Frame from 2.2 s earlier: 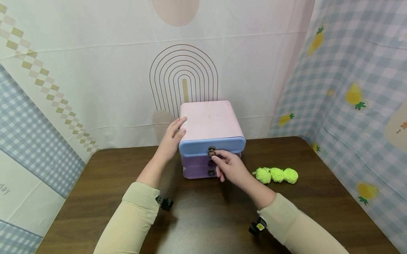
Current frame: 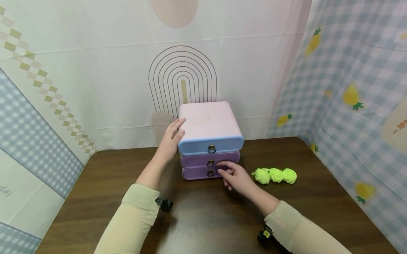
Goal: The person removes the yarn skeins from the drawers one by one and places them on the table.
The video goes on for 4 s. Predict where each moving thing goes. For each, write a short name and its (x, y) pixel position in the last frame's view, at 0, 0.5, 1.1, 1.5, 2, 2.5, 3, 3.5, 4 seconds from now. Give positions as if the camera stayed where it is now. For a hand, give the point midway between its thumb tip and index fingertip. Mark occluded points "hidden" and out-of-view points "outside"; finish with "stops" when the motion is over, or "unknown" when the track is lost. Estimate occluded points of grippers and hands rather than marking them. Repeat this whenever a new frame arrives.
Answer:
purple drawer: (211, 160) (211, 160) (210, 159) (210, 160) (210, 160) (211, 163) (213, 168) (213, 175) (214, 180)
right hand: (218, 168) (213, 169) (210, 169) (211, 168) (211, 167) (213, 171) (214, 179) (216, 190) (218, 197)

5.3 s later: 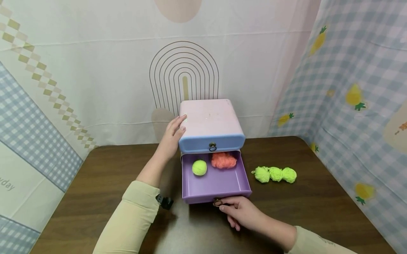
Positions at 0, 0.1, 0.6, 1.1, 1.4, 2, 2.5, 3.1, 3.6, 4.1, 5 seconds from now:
coral orange yarn skein: (223, 161) (223, 161) (223, 161) (223, 161) (223, 161) (223, 161) (223, 161) (223, 161) (221, 167) (220, 169) (220, 170)
right hand: (218, 206) (219, 208) (220, 210) (226, 210) (228, 208) (232, 190) (230, 173) (228, 166) (226, 166) (223, 170) (224, 171)

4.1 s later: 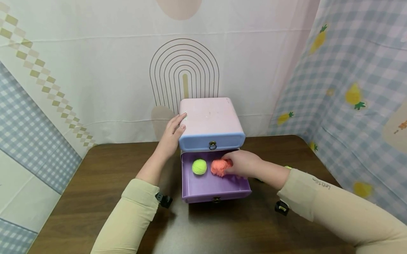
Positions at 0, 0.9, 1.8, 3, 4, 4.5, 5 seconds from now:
coral orange yarn skein: (222, 167) (221, 169) (241, 159) (269, 185) (272, 186) (267, 186) (267, 186)
right hand: (223, 169) (224, 169) (244, 159) (270, 183) (271, 181) (271, 178) (271, 173)

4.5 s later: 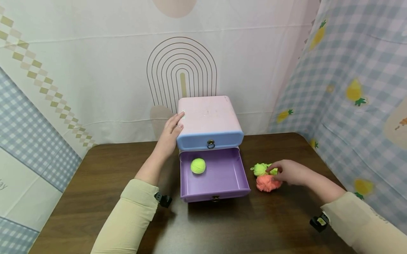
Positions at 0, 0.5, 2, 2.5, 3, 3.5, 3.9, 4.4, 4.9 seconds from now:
right hand: (270, 176) (270, 171) (216, 168) (211, 168) (202, 167) (199, 166) (198, 169) stops

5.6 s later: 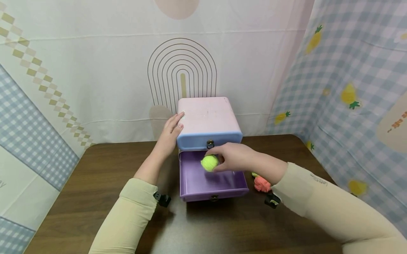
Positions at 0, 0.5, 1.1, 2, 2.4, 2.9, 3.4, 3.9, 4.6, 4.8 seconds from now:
neon green yarn ball: (210, 163) (228, 156) (255, 164) (286, 180) (285, 183) stops
right hand: (211, 166) (229, 158) (255, 164) (285, 179) (285, 182) (288, 181) (280, 187) (260, 201) (226, 206) (223, 206)

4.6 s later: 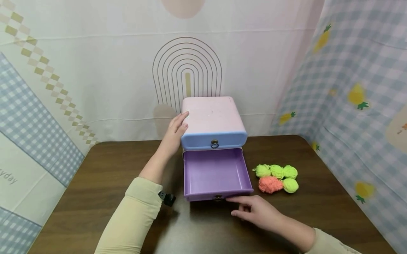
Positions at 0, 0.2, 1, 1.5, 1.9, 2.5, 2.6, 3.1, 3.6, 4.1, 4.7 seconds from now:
purple drawer: (217, 181) (217, 181) (217, 182) (217, 181) (217, 173) (213, 155) stops
right hand: (230, 206) (227, 206) (219, 205) (219, 205) (219, 190) (213, 162) (213, 161) (213, 166) (218, 170) (217, 172) (214, 172)

